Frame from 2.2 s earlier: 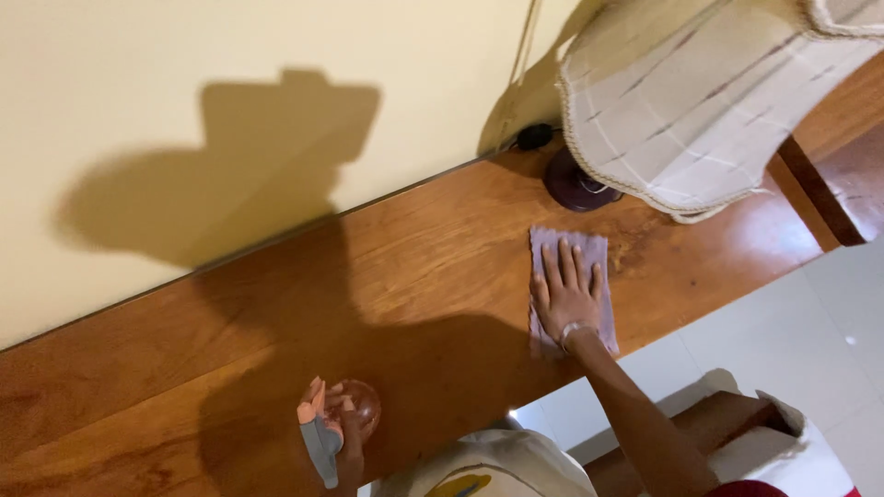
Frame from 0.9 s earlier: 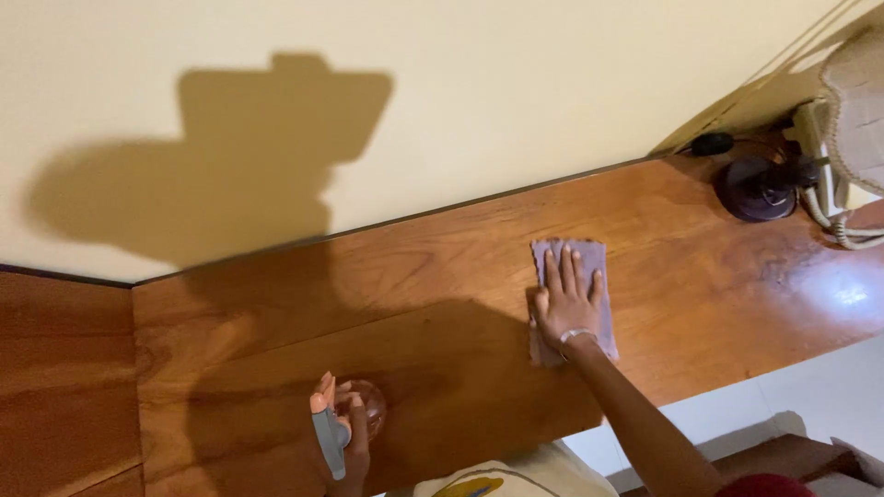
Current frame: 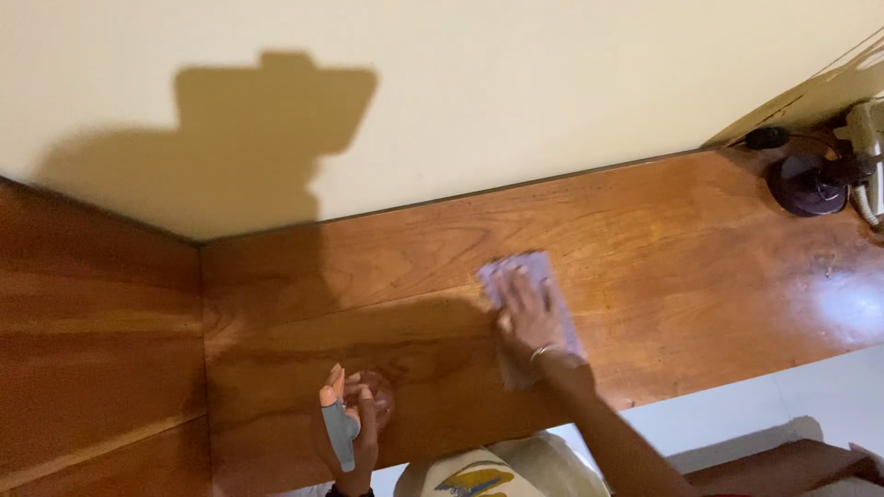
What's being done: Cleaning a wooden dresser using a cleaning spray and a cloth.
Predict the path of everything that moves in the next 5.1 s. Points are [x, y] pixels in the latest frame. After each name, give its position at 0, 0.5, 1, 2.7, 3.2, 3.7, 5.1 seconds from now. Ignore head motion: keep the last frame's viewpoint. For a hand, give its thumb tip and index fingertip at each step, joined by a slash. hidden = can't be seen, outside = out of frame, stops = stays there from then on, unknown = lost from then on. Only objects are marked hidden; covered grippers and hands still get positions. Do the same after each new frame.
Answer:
purple cleaning cloth: [529, 316] [474, 318] [512, 297] [496, 380] [553, 329] [724, 270] outside
pink spray bottle with gray trigger head: [355, 410] [353, 419] [308, 445] [350, 409] [454, 390] [524, 370] [585, 335]
left hand: [366, 396]/[341, 372] [364, 405]/[335, 380] [320, 435]/[294, 405] [370, 401]/[358, 362] [470, 389]/[458, 353] [540, 362]/[531, 346] [591, 335]/[588, 306]
right hand: [508, 318]/[502, 275] [444, 321]/[438, 281] [492, 282]/[502, 251] [498, 371]/[475, 352] [517, 319]/[519, 286] [695, 244]/[715, 218] outside

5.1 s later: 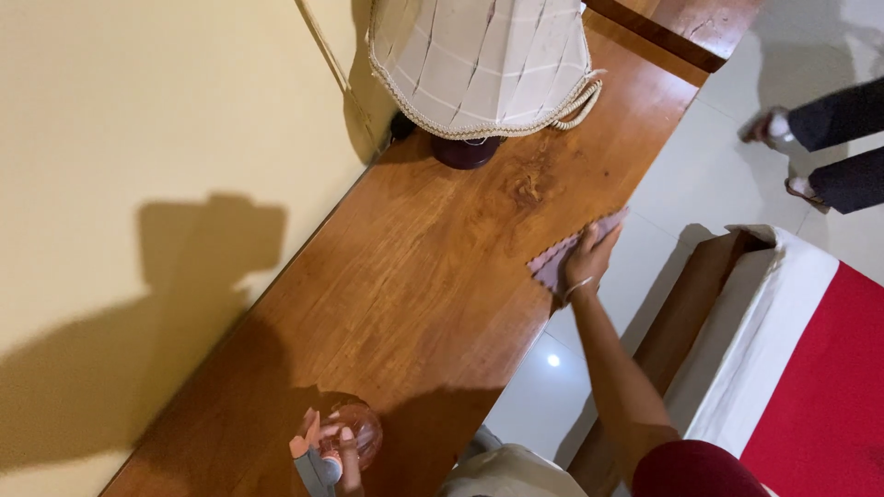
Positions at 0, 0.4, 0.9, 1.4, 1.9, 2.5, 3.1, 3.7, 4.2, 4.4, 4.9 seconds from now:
purple cleaning cloth: [572, 255] [501, 365] [515, 342] [436, 458] outside outside [188, 484] outside outside outside outside
pink spray bottle with gray trigger head: [337, 445] [328, 463] outside outside outside outside outside outside outside outside outside
left hand: [345, 437]/[321, 418] [337, 451]/[314, 432] outside outside outside outside outside outside outside outside outside
right hand: [592, 228]/[618, 220] [529, 325]/[542, 322] [540, 312]/[536, 314] [458, 428]/[460, 420] outside outside outside/[149, 487] outside outside outside outside

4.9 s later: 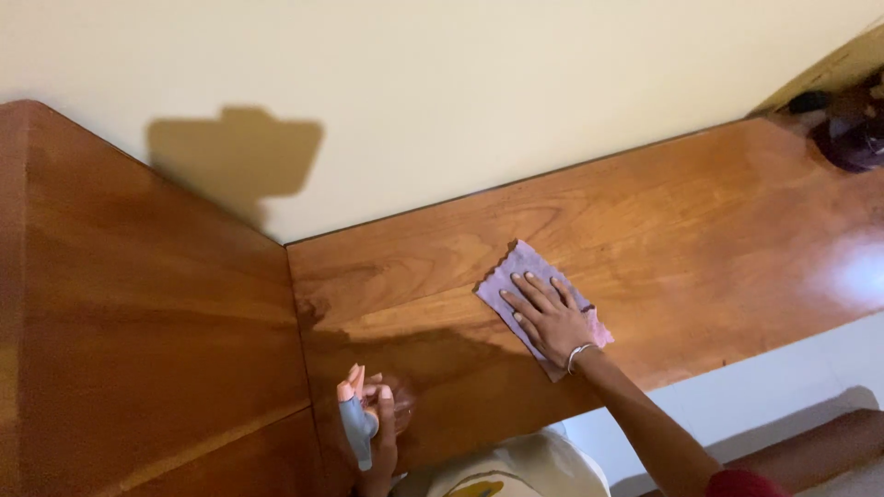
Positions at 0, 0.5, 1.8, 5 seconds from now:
purple cleaning cloth: [541, 306] [484, 249] [554, 395] [792, 187]
pink spray bottle with gray trigger head: [373, 416] [358, 449] [418, 412] hidden
left hand: [385, 395]/[362, 370] [369, 427]/[341, 407] [435, 397]/[420, 364] unknown
right hand: [517, 317]/[505, 288] [449, 241]/[459, 211] [538, 428]/[511, 410] [760, 170]/[760, 158]

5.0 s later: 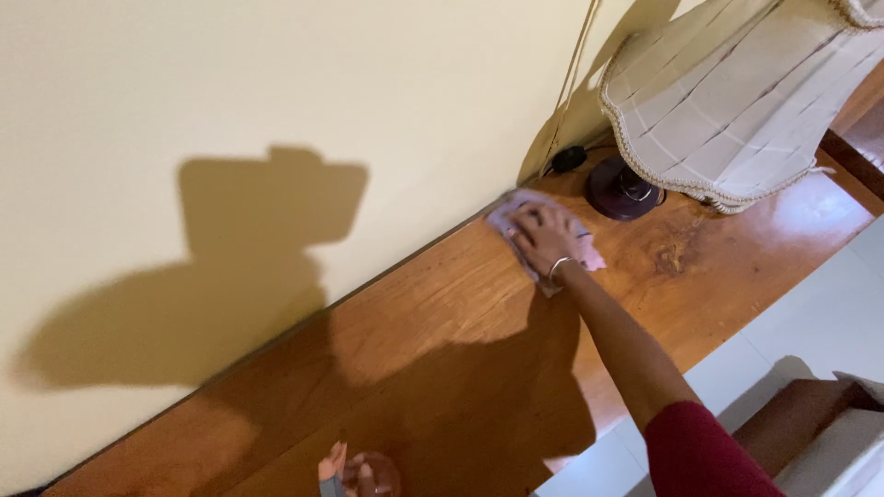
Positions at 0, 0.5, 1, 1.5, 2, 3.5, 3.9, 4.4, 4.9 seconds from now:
purple cleaning cloth: [543, 240] [596, 272] [629, 349] [613, 372] [677, 356] [508, 464] [476, 452] outside [334, 449]
pink spray bottle with gray trigger head: hidden hidden [343, 495] [346, 482] [347, 493] outside outside outside outside
right hand: [510, 235]/[511, 220] [559, 272]/[559, 245] [591, 337]/[612, 309] [577, 379]/[593, 346] [693, 337]/[715, 325] [516, 440]/[537, 432] [436, 437]/[468, 407] outside [292, 457]/[300, 412]

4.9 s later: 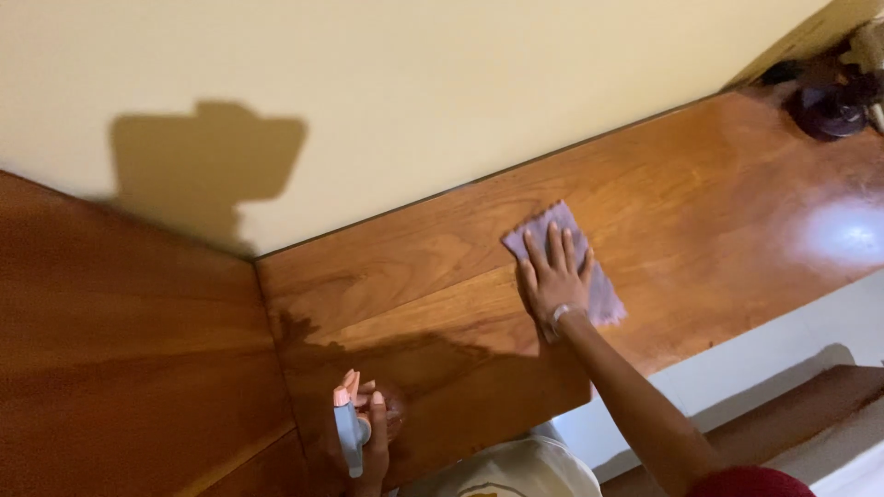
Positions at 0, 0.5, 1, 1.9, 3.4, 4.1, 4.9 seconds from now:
purple cleaning cloth: [562, 269] [417, 265] [466, 362] [338, 381] [529, 267] [551, 218] [685, 196]
pink spray bottle with gray trigger head: [366, 421] [346, 435] [339, 432] [321, 450] [433, 335] [491, 313] [489, 315]
left hand: [378, 401]/[355, 375] [359, 414]/[334, 389] [351, 409]/[328, 384] [336, 424]/[318, 392] [447, 322]/[427, 295] [500, 299]/[475, 277] [495, 300]/[464, 281]
right hand: [522, 265]/[529, 233] [375, 278]/[375, 243] [430, 386]/[418, 347] [347, 424]/[324, 360] [484, 273]/[490, 237] [512, 233]/[498, 206] [639, 183]/[651, 154]

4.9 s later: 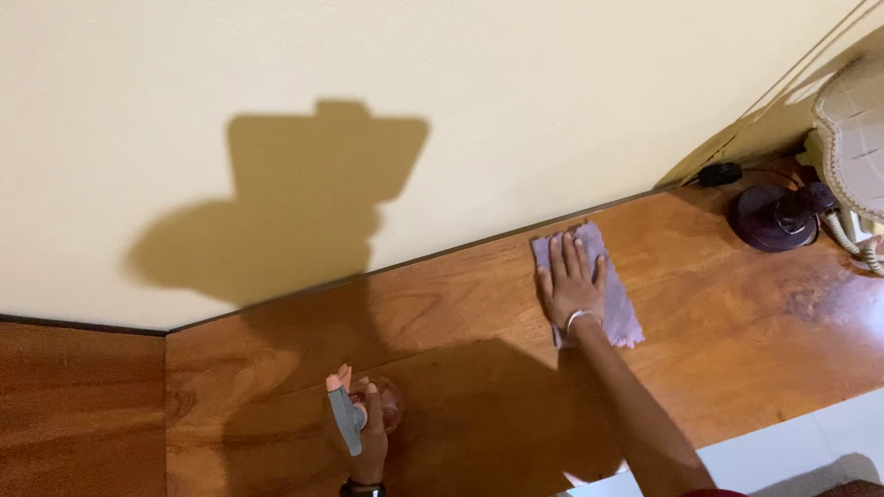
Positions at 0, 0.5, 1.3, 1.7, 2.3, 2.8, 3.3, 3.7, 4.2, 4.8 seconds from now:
purple cleaning cloth: [586, 286] [502, 388] [628, 293] [616, 366] [455, 362] [419, 349] [511, 402] [429, 356] [445, 441] [407, 456]
pink spray bottle with gray trigger head: [363, 410] [352, 422] [346, 413] [351, 411] [334, 415] [334, 401] [279, 474] [248, 493] [240, 489] [228, 492]
left hand: [372, 393]/[342, 372] [359, 402]/[334, 380] [355, 396]/[323, 375] [359, 395]/[326, 374] [345, 396]/[323, 372] [347, 381]/[322, 362] [297, 450]/[275, 434] [263, 462]/[232, 450] [257, 458]/[244, 465] [247, 463]/[232, 469]
right hand: [539, 271]/[555, 241] [454, 392]/[455, 350] [587, 266]/[610, 239] [571, 338]/[595, 305] [408, 367]/[410, 327] [375, 359]/[370, 324] [471, 407]/[467, 376] [388, 358]/[389, 326] [409, 463]/[396, 435] [367, 465]/[364, 433]

